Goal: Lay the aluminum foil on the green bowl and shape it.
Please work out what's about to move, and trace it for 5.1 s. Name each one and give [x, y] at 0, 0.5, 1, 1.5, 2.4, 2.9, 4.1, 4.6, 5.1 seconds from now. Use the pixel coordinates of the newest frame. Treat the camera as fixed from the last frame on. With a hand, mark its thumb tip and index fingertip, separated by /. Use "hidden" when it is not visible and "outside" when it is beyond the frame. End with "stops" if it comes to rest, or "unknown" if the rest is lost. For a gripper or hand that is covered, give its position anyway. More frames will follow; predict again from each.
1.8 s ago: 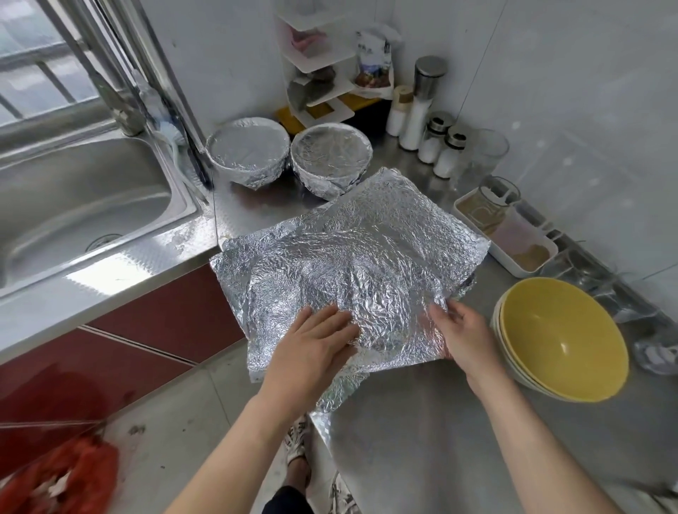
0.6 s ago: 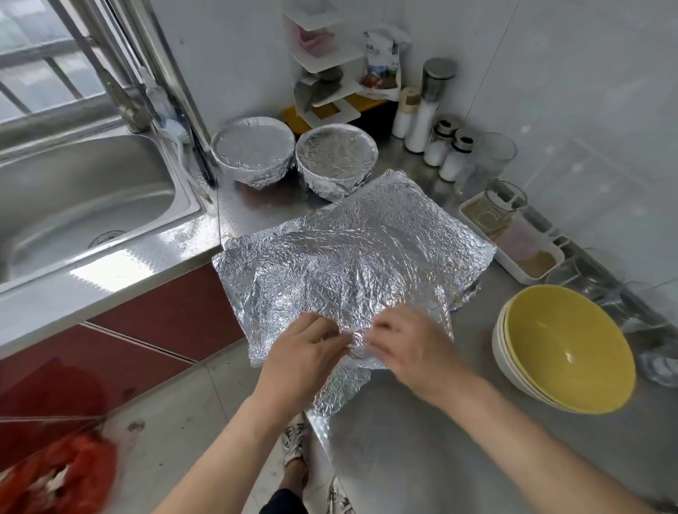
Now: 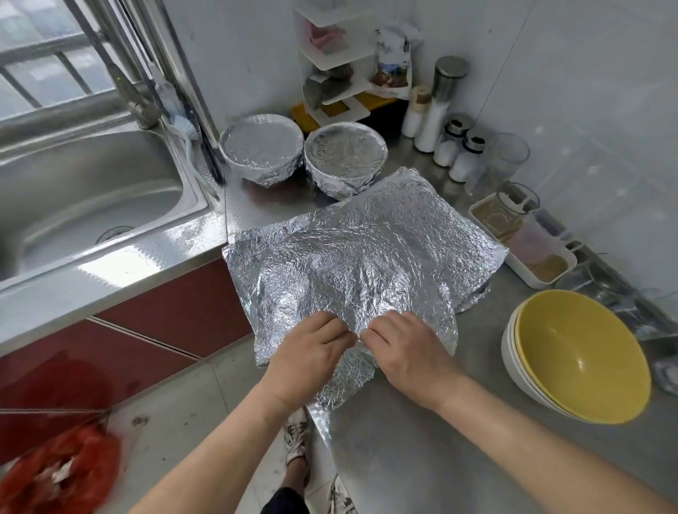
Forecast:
aluminum foil sheet: [353, 291] [348, 286] [347, 287] [350, 302] [359, 298] [358, 290] [360, 300] [368, 296] [366, 301]
left hand: [347, 338]/[353, 337] [337, 333]/[346, 333] [327, 323]/[338, 326] [319, 336]/[327, 332] [313, 345]/[335, 335] [358, 346]/[359, 338] [344, 362]/[341, 354] [329, 337]/[339, 337] [310, 352]/[322, 332]
right hand: [372, 335]/[370, 341] [374, 339]/[370, 328] [385, 327]/[373, 331] [365, 349]/[355, 357] [373, 353]/[371, 348] [372, 331]/[372, 341] [346, 361]/[350, 354] [360, 344]/[358, 354] [337, 354]/[339, 345]

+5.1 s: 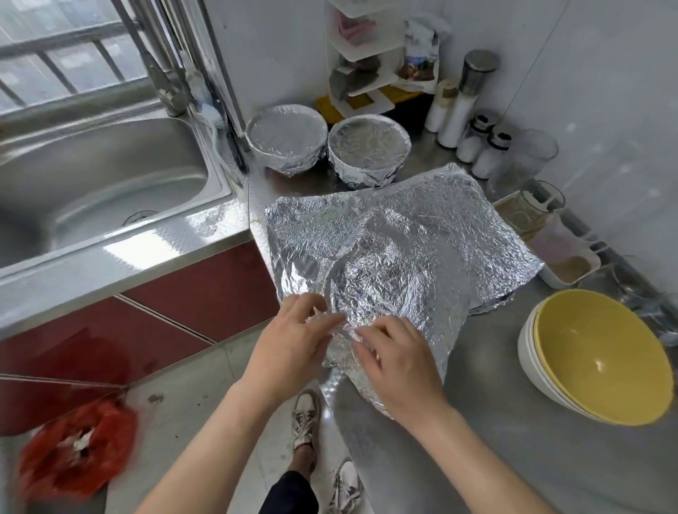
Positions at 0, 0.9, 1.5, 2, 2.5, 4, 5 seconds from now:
left hand: [328, 337]/[340, 318] [343, 346]/[359, 332] [351, 339]/[362, 332] [339, 326]/[352, 313] [349, 318]/[355, 321] [367, 343]/[359, 333] [323, 336]/[338, 313]
right hand: [355, 340]/[356, 332] [369, 348]/[369, 338] [396, 341]/[392, 331] [366, 331]/[369, 316] [382, 328]/[374, 324] [388, 335]/[387, 334] [338, 342]/[344, 322]

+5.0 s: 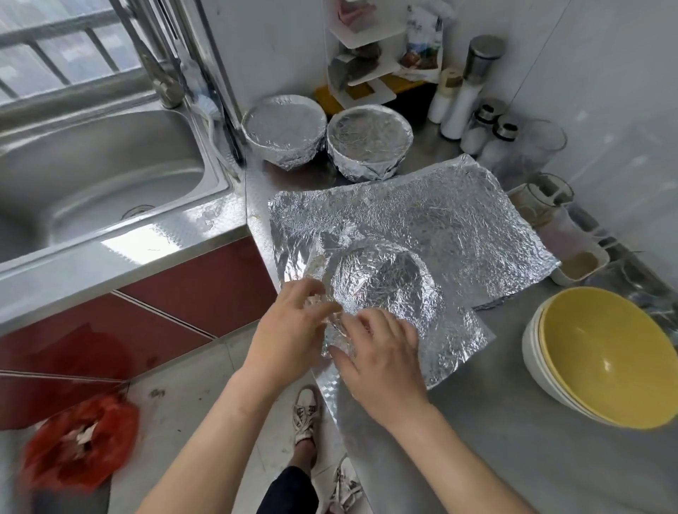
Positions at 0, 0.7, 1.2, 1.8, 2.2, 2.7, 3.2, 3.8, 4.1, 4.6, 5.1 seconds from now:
left hand: [321, 335]/[336, 311] [337, 338]/[354, 335] [321, 324]/[332, 316] [354, 344]/[353, 341] [335, 330]/[347, 323] [328, 309]/[338, 297] [333, 313]/[332, 286] [349, 318]/[350, 316] [327, 317]/[344, 310] [360, 324]/[365, 307] [348, 348]/[351, 339]
right hand: [336, 342]/[343, 321] [378, 342]/[375, 343] [337, 340]/[342, 330] [367, 356]/[369, 350] [375, 338]/[372, 343] [332, 342]/[338, 329] [363, 353]/[364, 348] [358, 339]/[359, 344] [345, 332]/[346, 342] [372, 325]/[379, 289] [366, 355]/[368, 346]

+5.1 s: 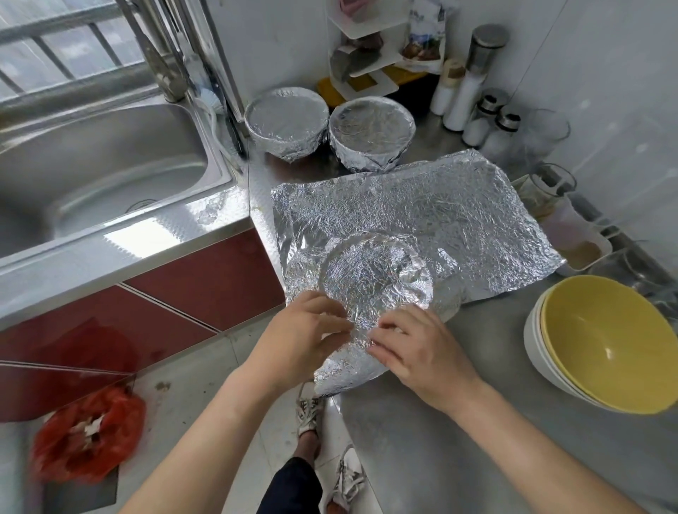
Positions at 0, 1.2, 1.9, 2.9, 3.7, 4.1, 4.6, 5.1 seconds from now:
aluminum foil sheet: [375, 288] [383, 296] [382, 298] [383, 297] [382, 296] [382, 293] [384, 314] [387, 311]
left hand: [351, 336]/[354, 327] [345, 313]/[329, 323] [341, 315]/[339, 351] [394, 353]/[387, 347] [384, 346]/[384, 332] [367, 335]/[374, 341] [416, 356]/[417, 358] [421, 350]/[403, 297]
right hand: [369, 343]/[371, 335] [351, 333]/[354, 339] [416, 311]/[415, 314] [426, 335]/[428, 332] [397, 346]/[397, 340] [400, 332]/[400, 347] [440, 330]/[435, 339] [441, 317]/[456, 286]

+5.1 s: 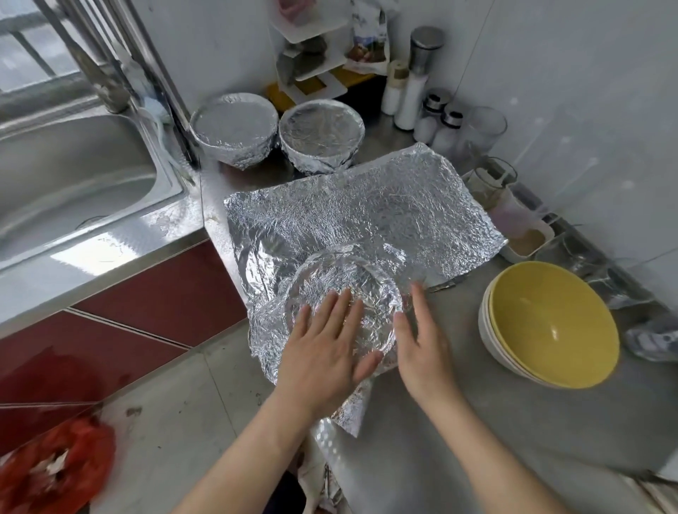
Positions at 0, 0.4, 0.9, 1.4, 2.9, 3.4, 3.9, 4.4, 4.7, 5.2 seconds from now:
aluminum foil sheet: [343, 312] [343, 315] [348, 321] [348, 326] [356, 352] [353, 346] [352, 349] [356, 331] [362, 321] [358, 324]
left hand: [377, 348]/[359, 297] [355, 277]/[349, 244] [351, 262]/[350, 262] [348, 263]/[353, 252] [365, 274]/[369, 274] [354, 278]/[359, 267] [348, 280]/[353, 284] [334, 264]/[332, 242] [319, 287]/[321, 272] [335, 256]/[336, 263]
right hand: [395, 313]/[409, 281] [399, 273]/[422, 258] [375, 264]/[377, 248] [371, 269]/[358, 254] [375, 279]/[368, 288] [361, 283]/[361, 269] [368, 283]/[361, 290] [397, 278]/[390, 300] [424, 297]/[411, 318] [384, 263]/[389, 287]

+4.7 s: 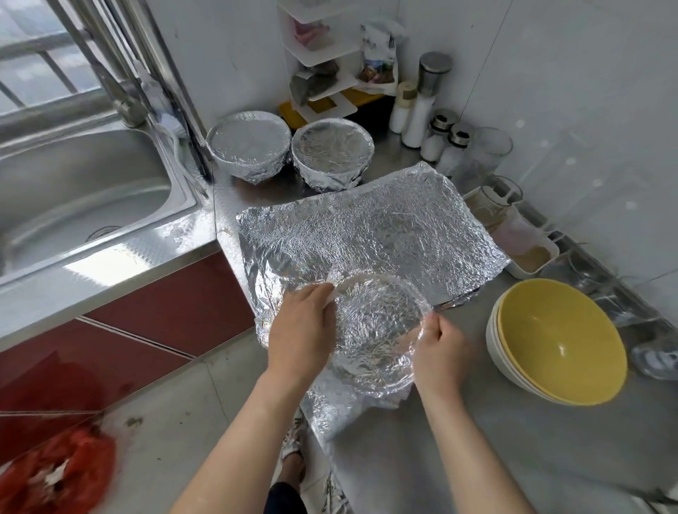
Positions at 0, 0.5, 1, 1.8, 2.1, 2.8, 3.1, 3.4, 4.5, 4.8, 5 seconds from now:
aluminum foil sheet: [373, 335] [369, 338] [373, 339] [371, 341] [370, 343] [378, 332] [369, 334] [369, 333] [372, 335] [371, 337] [365, 347]
left hand: [332, 301]/[333, 286] [347, 271]/[347, 278] [352, 275]/[357, 270] [354, 281]/[358, 273] [358, 281]/[359, 258] [333, 293]/[328, 270] [338, 297]/[338, 276] [347, 287]/[351, 270] [353, 281]/[354, 267] [350, 280]/[351, 270] [359, 277]/[364, 271]
right hand: [434, 312]/[421, 333] [395, 278]/[400, 302] [377, 277]/[377, 287] [358, 280]/[353, 277] [359, 283]/[349, 270] [430, 294]/[421, 299] [414, 301]/[417, 293] [400, 285]/[392, 298] [385, 268]/[377, 267] [380, 275]/[373, 278] [392, 286]/[385, 296]

